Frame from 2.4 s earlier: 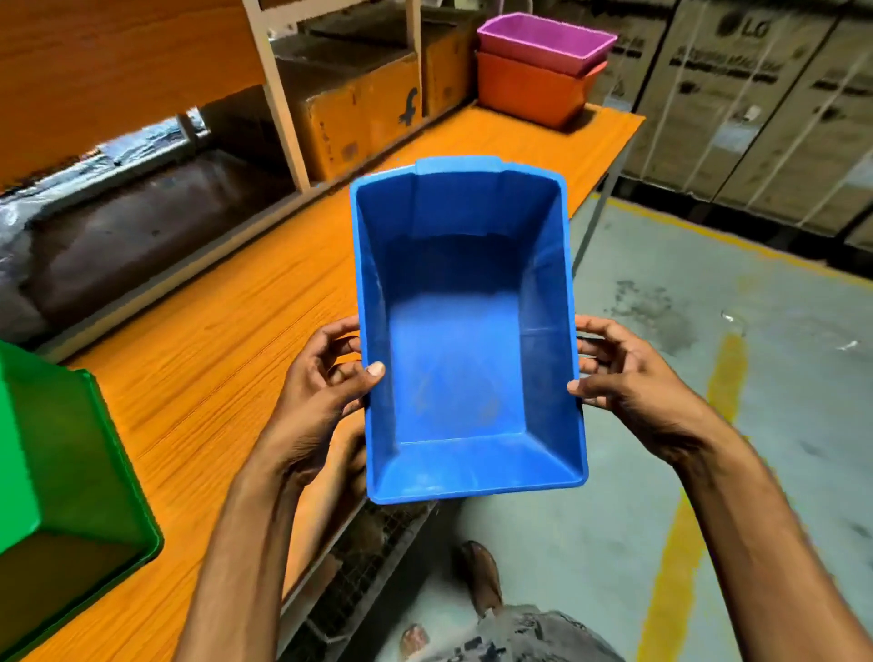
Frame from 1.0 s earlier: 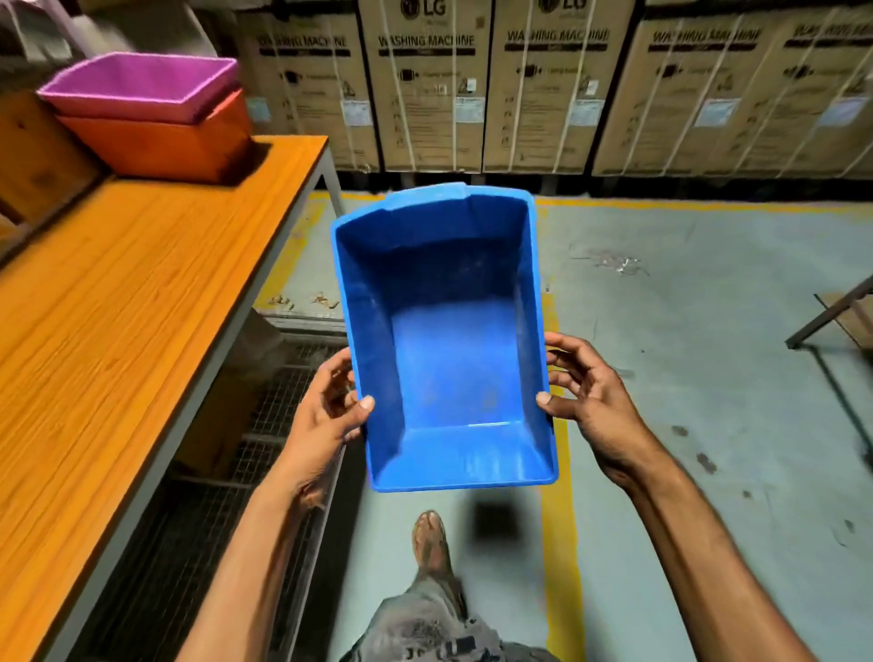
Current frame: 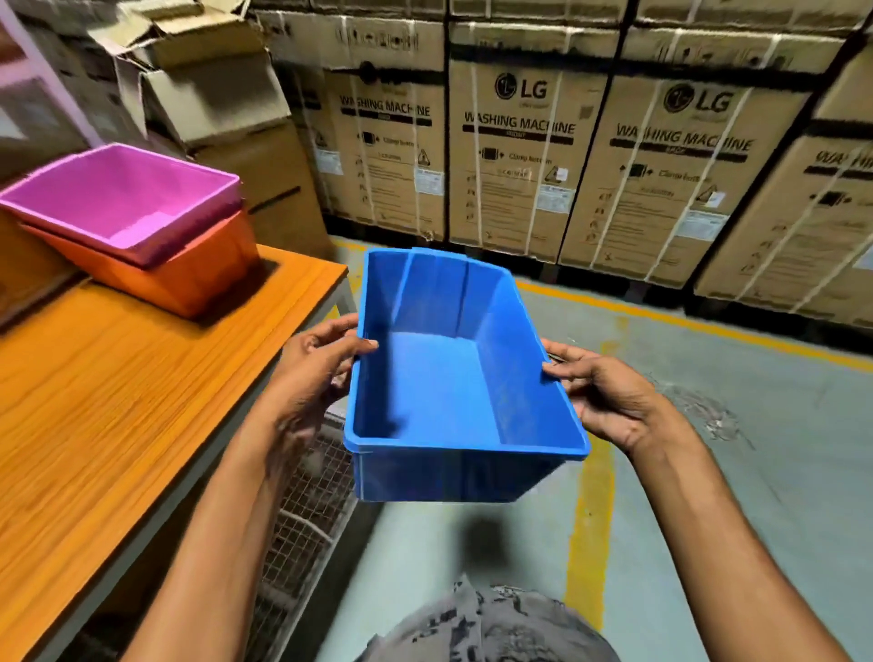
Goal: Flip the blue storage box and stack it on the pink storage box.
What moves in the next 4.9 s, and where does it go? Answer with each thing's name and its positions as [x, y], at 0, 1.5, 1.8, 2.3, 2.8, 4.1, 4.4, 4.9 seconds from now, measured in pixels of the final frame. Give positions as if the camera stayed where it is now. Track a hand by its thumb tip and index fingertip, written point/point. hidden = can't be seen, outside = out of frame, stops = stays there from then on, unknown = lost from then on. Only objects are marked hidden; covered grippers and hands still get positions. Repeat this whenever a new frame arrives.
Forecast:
blue plastic storage box: [457, 375] [72, 124] outside [1, 165] outside outside outside [43, 191]
left hand: [380, 346]/[376, 319] [44, 39]/outside [4, 72]/outside outside outside outside outside outside
right hand: [541, 379]/[521, 348] [217, 35]/[180, 1] [176, 55]/[134, 13] outside outside [109, 27]/outside [103, 20]/outside [127, 49]/[97, 38]

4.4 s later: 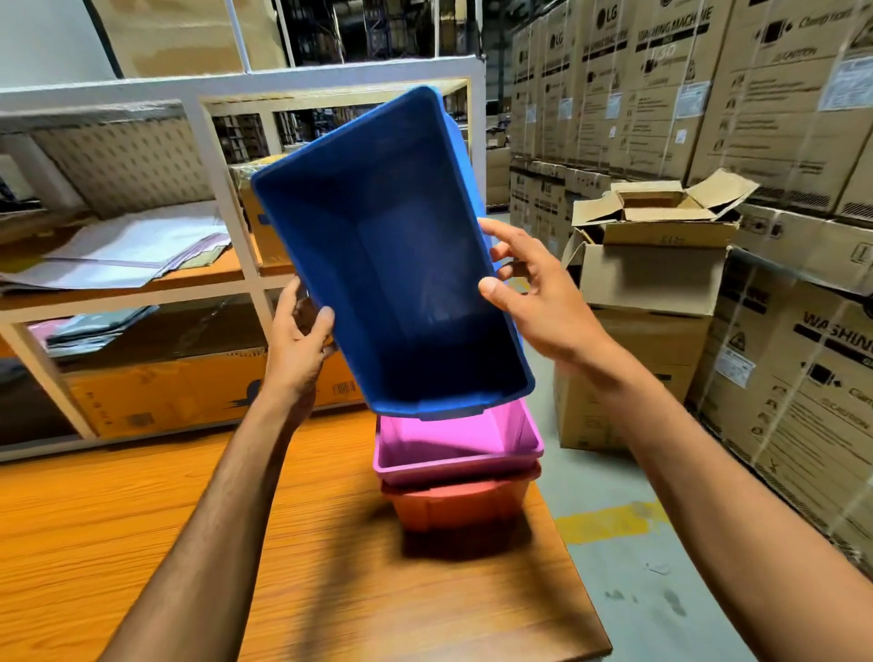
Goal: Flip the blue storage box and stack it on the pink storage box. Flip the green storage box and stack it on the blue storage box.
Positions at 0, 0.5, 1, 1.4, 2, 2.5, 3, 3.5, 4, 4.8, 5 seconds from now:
blue plastic storage box: [398, 259] [439, 319] [450, 357] [448, 369] [445, 379] [444, 380] [432, 356] stops
left hand: [330, 312]/[320, 275] [363, 290]/[359, 285] [378, 321]/[374, 320] [383, 350]/[378, 346] [380, 365]/[377, 356] [377, 413]/[364, 387] outside/[283, 624] outside outside outside outside
right hand: [487, 288]/[478, 228] [513, 294]/[496, 278] [516, 325]/[505, 314] [511, 351]/[503, 341] [512, 362]/[505, 348] [510, 390]/[506, 362] [400, 647]/[385, 609] outside outside outside outside

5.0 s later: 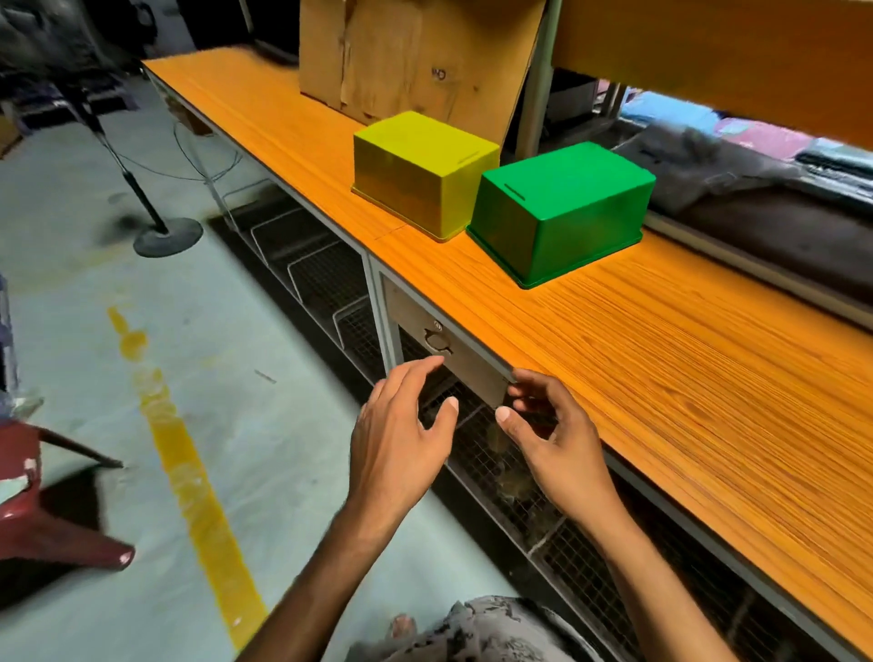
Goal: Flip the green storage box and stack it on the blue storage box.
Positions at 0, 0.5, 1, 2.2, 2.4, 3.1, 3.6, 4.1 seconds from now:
green plastic storage box: [562, 212] [562, 212] [565, 231] [669, 259] [656, 261] [612, 261] [618, 276] [630, 282]
left hand: [452, 399]/[442, 355] [448, 271]/[445, 241] [493, 211]/[472, 179] [529, 165]/[555, 129] [545, 152]/[569, 123] [538, 197]/[551, 197] [560, 152]/[569, 155] [544, 166]/[572, 154]
right hand: [503, 413]/[515, 372] [495, 279]/[509, 261] [511, 248]/[552, 233] [692, 250]/[709, 239] [660, 247]/[703, 237] [536, 170]/[585, 138] [607, 227]/[638, 215] [601, 249]/[636, 232]

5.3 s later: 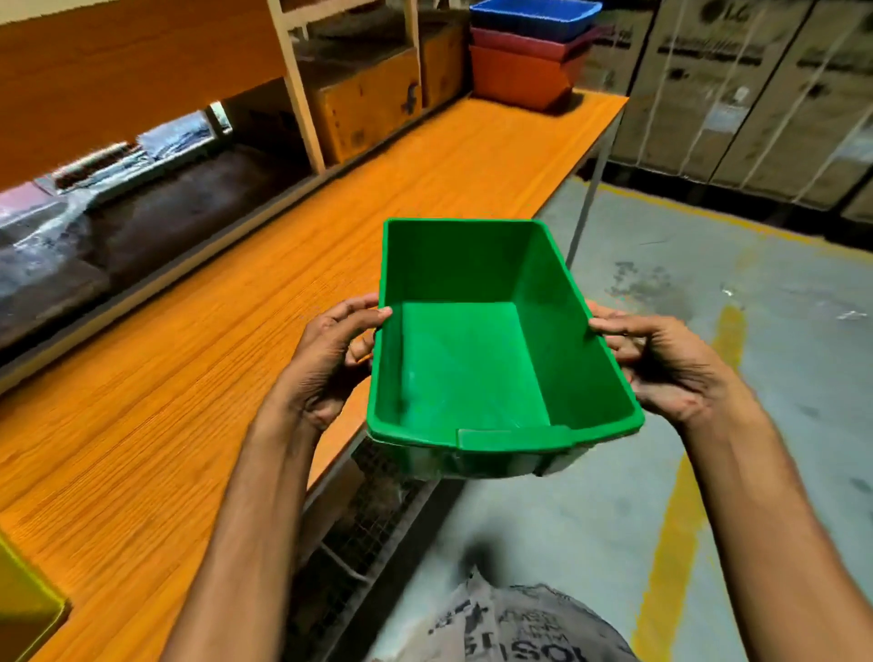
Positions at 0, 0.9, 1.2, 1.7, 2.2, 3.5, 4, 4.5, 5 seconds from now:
green plastic storage box: [488, 348] [713, 266] [717, 191] [759, 124] [769, 87] hidden outside outside outside
left hand: [394, 318]/[395, 301] [646, 249]/[645, 233] [660, 205]/[653, 186] [701, 138]/[698, 123] [727, 64]/[716, 68] unknown
right hand: [594, 331]/[570, 306] [788, 291]/[785, 263] [779, 239]/[792, 201] [813, 155]/[820, 127] [823, 67]/[806, 62] unknown

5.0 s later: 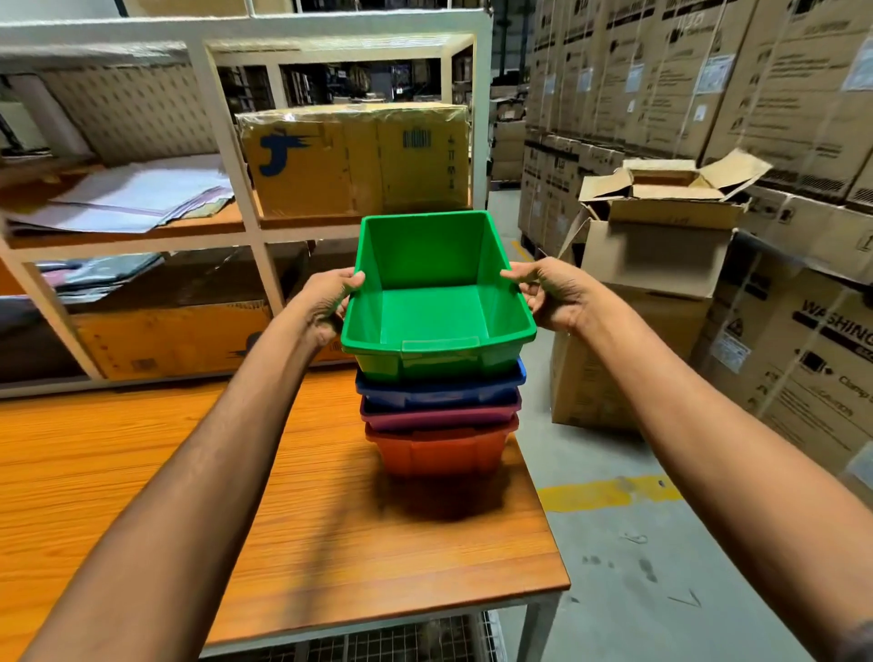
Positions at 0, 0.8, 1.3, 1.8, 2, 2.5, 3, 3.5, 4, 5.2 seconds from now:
green plastic storage box: [436, 298] [437, 321] [441, 316] [437, 217] [432, 223] [444, 211] [450, 108] [438, 174] [422, 160] [434, 270]
left hand: [362, 283]/[372, 274] [376, 318]/[372, 314] [376, 301]/[366, 296] [365, 187]/[375, 155] [363, 183]/[380, 144] [353, 144]/[352, 97] [399, 157]/[365, 157] [376, 194]/[349, 160] [351, 205]/[323, 180] [361, 255]/[366, 240]
right hand: [503, 285]/[487, 271] [500, 324]/[492, 308] [508, 305]/[503, 293] [532, 203]/[539, 161] [547, 161]/[555, 99] [553, 146]/[553, 150] [542, 232]/[553, 211] [533, 248]/[602, 198] [530, 230]/[543, 140] [504, 248]/[484, 232]

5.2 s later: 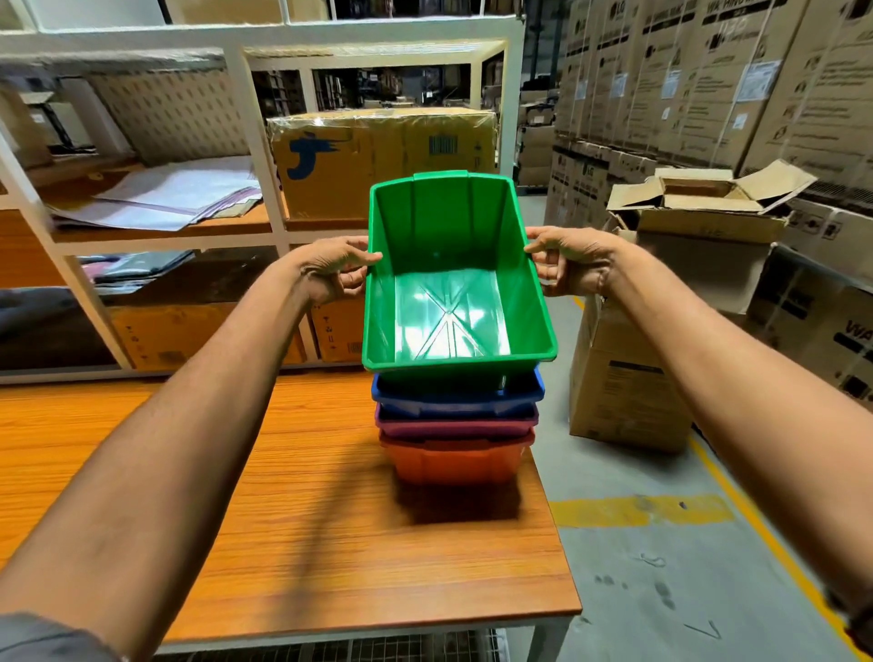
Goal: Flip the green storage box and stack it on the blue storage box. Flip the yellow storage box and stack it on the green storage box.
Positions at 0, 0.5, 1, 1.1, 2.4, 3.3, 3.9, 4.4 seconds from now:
green plastic storage box: [454, 277] [454, 297] [460, 311] [461, 319] [444, 326] [444, 326] hidden hidden
left hand: [381, 262]/[387, 246] [387, 276]/[393, 265] [391, 281]/[393, 274] [394, 290]/[394, 285] [369, 334]/[354, 310] outside outside outside
right hand: [526, 259]/[507, 242] [517, 276]/[510, 263] [520, 286]/[516, 282] [520, 294]/[517, 291] [539, 322]/[529, 295] outside outside outside

